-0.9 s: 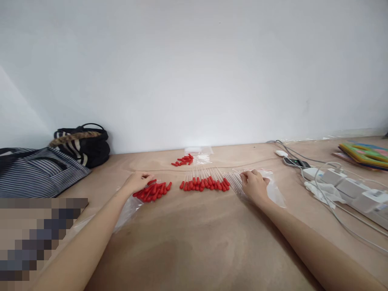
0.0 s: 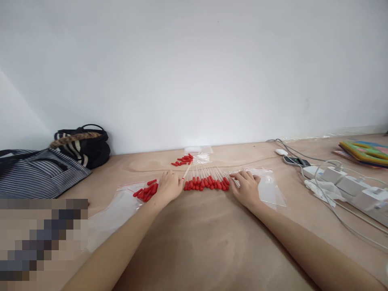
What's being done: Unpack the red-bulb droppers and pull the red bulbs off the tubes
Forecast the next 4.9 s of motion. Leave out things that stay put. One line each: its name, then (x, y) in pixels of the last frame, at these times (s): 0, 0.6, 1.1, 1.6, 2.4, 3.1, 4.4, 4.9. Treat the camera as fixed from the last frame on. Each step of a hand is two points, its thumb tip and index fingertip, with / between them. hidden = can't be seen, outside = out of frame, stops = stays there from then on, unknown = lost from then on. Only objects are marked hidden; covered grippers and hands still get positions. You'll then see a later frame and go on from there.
red rubber bulb: (181, 183) (194, 208) (189, 208) (188, 203) (142, 188) hidden hidden hidden
clear dropper tube: (188, 169) (201, 208) (205, 204) (233, 176) hidden hidden hidden hidden
red rubber bulb: hidden hidden hidden (186, 187) (186, 187) (187, 185) (186, 207) (157, 171)
clear dropper tube: hidden hidden hidden hidden hidden (189, 174) (207, 205) (226, 181)
left hand: (182, 181)/(178, 188) (193, 208)/(195, 211) (188, 206)/(189, 213) (186, 206)/(191, 201) (144, 184)/(143, 185) (190, 185)/(186, 190) (187, 208)/(187, 213) (157, 174)/(159, 172)
right hand: (231, 179)/(230, 179) (202, 209)/(201, 208) (208, 204)/(207, 206) (237, 176)/(234, 175) (232, 179)/(231, 179) (222, 186)/(219, 186) (209, 208)/(205, 208) (229, 185)/(222, 180)

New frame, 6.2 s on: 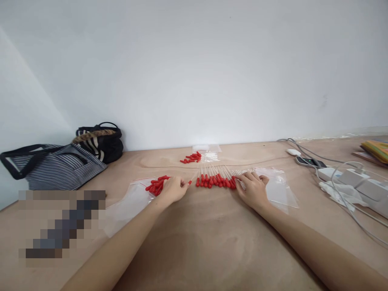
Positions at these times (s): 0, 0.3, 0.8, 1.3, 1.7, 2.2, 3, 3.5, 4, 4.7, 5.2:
red rubber bulb: (189, 184) (193, 202) (200, 208) (202, 209) (193, 200) (176, 170) hidden hidden hidden hidden hidden
clear dropper tube: (195, 175) (206, 199) (208, 208) (208, 209) (213, 194) (247, 173) hidden hidden hidden hidden hidden
red rubber bulb: (198, 183) (198, 183) (198, 183) (198, 183) (198, 183) (198, 183) (194, 196) (191, 205) (200, 205) (184, 186) hidden
clear dropper tube: hidden (197, 172) (197, 172) (197, 172) (197, 172) (197, 172) (199, 189) (200, 201) (207, 206) (215, 182) (240, 173)
left hand: (187, 185)/(184, 191) (188, 200)/(187, 205) (195, 206)/(195, 210) (200, 209)/(202, 213) (190, 200)/(194, 199) (176, 173)/(177, 173) (190, 178)/(188, 184) (187, 202)/(189, 209) (200, 205)/(200, 211) (184, 186)/(186, 187) (190, 173)/(188, 176)
right hand: (238, 180)/(234, 179) (220, 198)/(215, 187) (209, 213)/(207, 209) (209, 208)/(209, 212) (220, 196)/(215, 197) (248, 177)/(245, 171) (241, 175)/(239, 172) (205, 208)/(202, 197) (209, 205)/(206, 205) (222, 185)/(216, 187) (243, 174)/(241, 173)

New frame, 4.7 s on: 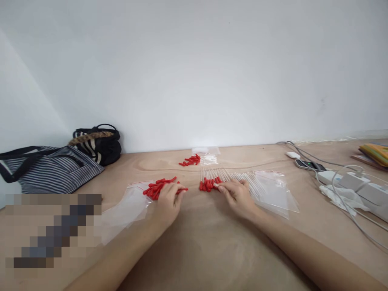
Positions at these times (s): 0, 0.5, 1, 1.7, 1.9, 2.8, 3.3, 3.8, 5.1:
clear dropper tube: (214, 186) (239, 176) hidden hidden hidden hidden hidden hidden hidden
red rubber bulb: (201, 186) (201, 186) (199, 195) (195, 211) (199, 209) (178, 180) (168, 170) hidden hidden
clear dropper tube: hidden (201, 175) (202, 187) (204, 210) (205, 210) (224, 181) (244, 177) hidden hidden
red rubber bulb: hidden hidden hidden (200, 186) (200, 186) (200, 186) (200, 186) (204, 186) (196, 210)
clear dropper tube: hidden hidden hidden hidden hidden hidden (200, 174) (201, 173) (204, 210)
left hand: (182, 189)/(184, 190) (189, 176)/(187, 179) (211, 181)/(203, 189) (195, 212)/(195, 212) (199, 211)/(200, 212) (178, 180)/(178, 183) (174, 172)/(174, 174) (206, 179)/(201, 183) (197, 212)/(198, 212)
right hand: (221, 188)/(215, 191) (242, 177)/(241, 176) (241, 177)/(239, 176) (206, 212)/(205, 209) (207, 210)/(207, 212) (228, 184)/(223, 183) (246, 177)/(244, 181) (243, 178)/(242, 176) (207, 212)/(204, 208)

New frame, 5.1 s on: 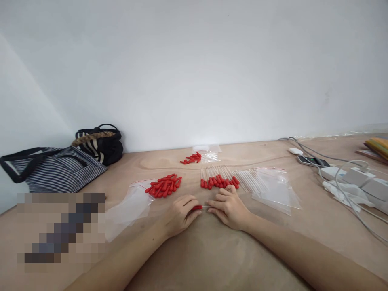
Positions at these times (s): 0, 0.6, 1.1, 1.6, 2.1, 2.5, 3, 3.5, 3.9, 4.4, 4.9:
red rubber bulb: (197, 208) (191, 203) (164, 171) (177, 165) (177, 165) (177, 165) (177, 165) (162, 169) (146, 189) hidden hidden
clear dropper tube: (206, 208) (210, 205) (241, 173) hidden hidden hidden hidden hidden hidden hidden hidden
red rubber bulb: (202, 184) (202, 184) (202, 184) (202, 184) (206, 184) (197, 175) (207, 202) (208, 200) (209, 198) (208, 201) (195, 202)
clear dropper tube: hidden hidden hidden (202, 173) (203, 170) (203, 169) (216, 201) stops
left hand: (199, 209)/(200, 209) (194, 204)/(193, 209) (167, 174)/(168, 173) (184, 185)/(184, 185) (215, 185)/(213, 181) (201, 176)/(204, 175) (187, 186)/(190, 182) (162, 172)/(161, 172) (146, 185)/(143, 190) (208, 210)/(210, 200) (198, 202)/(198, 207)
right hand: (209, 209)/(206, 205) (216, 206)/(214, 207) (242, 175)/(238, 172) (244, 174)/(242, 179) (242, 177)/(242, 181) (237, 178)/(234, 176) (219, 200)/(214, 199) (220, 200)/(216, 198) (220, 199)/(216, 198) (216, 202)/(213, 200) (217, 202)/(216, 204)

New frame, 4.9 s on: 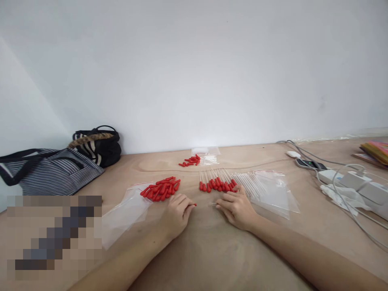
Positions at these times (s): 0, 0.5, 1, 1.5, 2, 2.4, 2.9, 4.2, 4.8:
red rubber bulb: (194, 205) (152, 180) hidden hidden hidden hidden hidden hidden hidden
clear dropper tube: (215, 204) (238, 177) (242, 176) hidden hidden hidden hidden hidden hidden
red rubber bulb: (201, 186) (201, 186) (201, 186) (202, 188) (187, 195) (188, 192) (202, 207) (153, 184) hidden
clear dropper tube: hidden hidden (201, 175) (202, 177) (195, 183) (198, 183) (209, 208) (252, 175) hidden
red rubber bulb: hidden hidden (205, 188) (198, 191) (191, 193) stops
left hand: (197, 205)/(196, 210) (159, 180)/(160, 177) (185, 192)/(186, 190) (207, 191)/(207, 191) (190, 196)/(191, 196) (187, 194)/(186, 198) (203, 209)/(204, 210) (160, 183)/(159, 184) (191, 194)/(189, 195)
right hand: (216, 205)/(215, 207) (239, 180)/(234, 176) (245, 181)/(241, 182) (243, 178)/(240, 180) (226, 186)/(223, 184) (221, 196)/(215, 192) (208, 209)/(207, 207) (254, 177)/(249, 175) (240, 179)/(237, 178)

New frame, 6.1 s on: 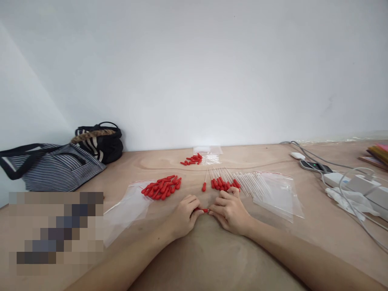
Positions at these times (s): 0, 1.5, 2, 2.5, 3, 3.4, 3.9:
red rubber bulb: (205, 211) (178, 188) hidden hidden hidden hidden hidden
clear dropper tube: (210, 211) (254, 177) hidden hidden hidden hidden hidden
red rubber bulb: (204, 187) (204, 187) (205, 188) (196, 212) (207, 211) (195, 206) (170, 184)
clear dropper tube: (206, 176) (206, 176) (206, 175) (206, 208) (211, 212) (213, 209) (212, 196)
left hand: (201, 209)/(200, 216) (181, 189)/(180, 188) (206, 186)/(202, 187) (194, 210)/(193, 213) (205, 213)/(204, 215) (196, 208)/(195, 213) (173, 183)/(173, 179)
right hand: (210, 211)/(212, 214) (256, 176)/(253, 180) (242, 180)/(239, 180) (213, 215)/(208, 201) (211, 211)/(208, 213) (216, 209)/(214, 212) (221, 201)/(212, 197)

